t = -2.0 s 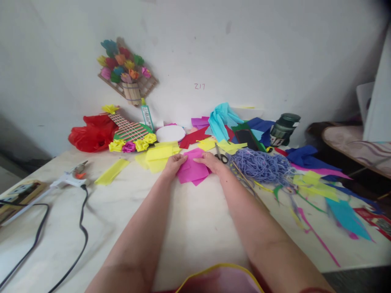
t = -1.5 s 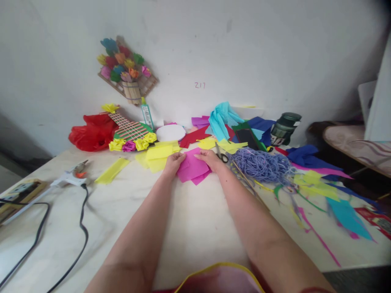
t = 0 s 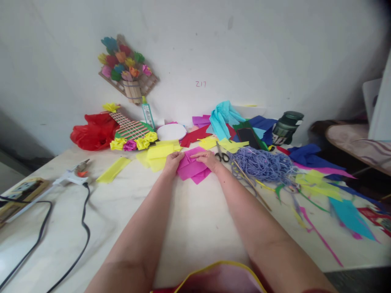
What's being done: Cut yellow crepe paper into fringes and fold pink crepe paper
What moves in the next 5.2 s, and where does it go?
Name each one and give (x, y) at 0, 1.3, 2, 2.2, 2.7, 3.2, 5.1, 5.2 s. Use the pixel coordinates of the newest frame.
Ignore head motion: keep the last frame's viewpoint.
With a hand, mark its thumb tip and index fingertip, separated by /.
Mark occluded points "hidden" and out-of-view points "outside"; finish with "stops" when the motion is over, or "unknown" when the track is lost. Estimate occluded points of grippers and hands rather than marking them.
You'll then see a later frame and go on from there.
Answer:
right hand: (197, 159)/(190, 157) (191, 156)/(196, 161) (191, 157)/(195, 162) (191, 157)/(195, 162) (193, 156)/(196, 160) (195, 153)/(198, 157) (189, 163)/(192, 160) (189, 160)/(192, 159)

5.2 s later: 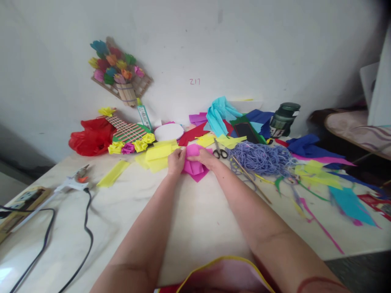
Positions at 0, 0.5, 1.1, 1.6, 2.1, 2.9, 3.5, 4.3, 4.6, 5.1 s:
right hand: (188, 159)/(190, 158) (190, 152)/(190, 154) (190, 152)/(187, 147) (190, 153)/(185, 147) (191, 155)/(185, 152) (190, 151)/(187, 150) (189, 151)/(190, 155) (189, 151)/(193, 156) (189, 152)/(193, 157) (188, 154)/(191, 158)

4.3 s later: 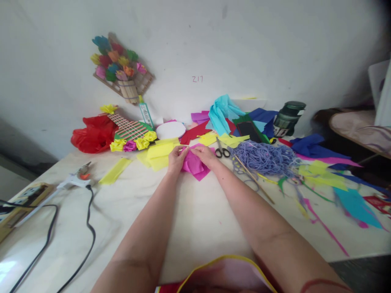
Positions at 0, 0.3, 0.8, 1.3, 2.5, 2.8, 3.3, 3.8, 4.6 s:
folded pink crepe paper square: (192, 160) (192, 161) (192, 162) (191, 160) (192, 161) (192, 160) (184, 154) (188, 158) (190, 159)
left hand: (188, 149)/(186, 148) (188, 148)/(186, 151) (187, 150)/(185, 154) (183, 147)/(182, 152) (185, 147)/(182, 155) (187, 148)/(183, 156) (168, 146)/(171, 151) (182, 147)/(182, 151) (187, 152)/(183, 154)

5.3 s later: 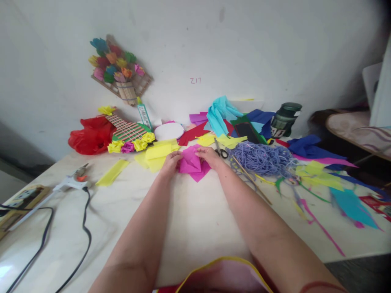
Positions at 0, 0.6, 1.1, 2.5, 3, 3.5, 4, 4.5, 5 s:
left hand: (184, 157)/(183, 156) (183, 159)/(184, 156) (183, 158)/(183, 154) (187, 156)/(186, 148) (190, 156)/(188, 150) (188, 155)/(187, 157) stops

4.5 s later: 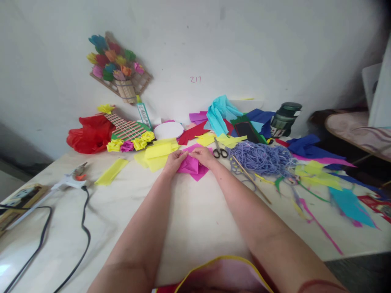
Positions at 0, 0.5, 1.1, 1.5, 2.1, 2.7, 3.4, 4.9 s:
folded pink crepe paper square: (189, 162) (189, 162) (189, 161) (189, 160) (189, 160) (189, 161) (183, 154) (188, 152)
left hand: (188, 153)/(187, 156) (188, 152)/(185, 155) (185, 151)/(183, 155) (186, 151)/(184, 155) (186, 151)/(185, 155) (184, 149)/(186, 154) (176, 146)/(175, 151) (186, 152)/(185, 147)
right hand: (188, 154)/(194, 158) (189, 152)/(195, 157) (193, 147)/(195, 154) (194, 147)/(196, 153) (194, 148)/(196, 154) (192, 151)/(196, 155) (188, 153)/(190, 155) (190, 150)/(194, 152)

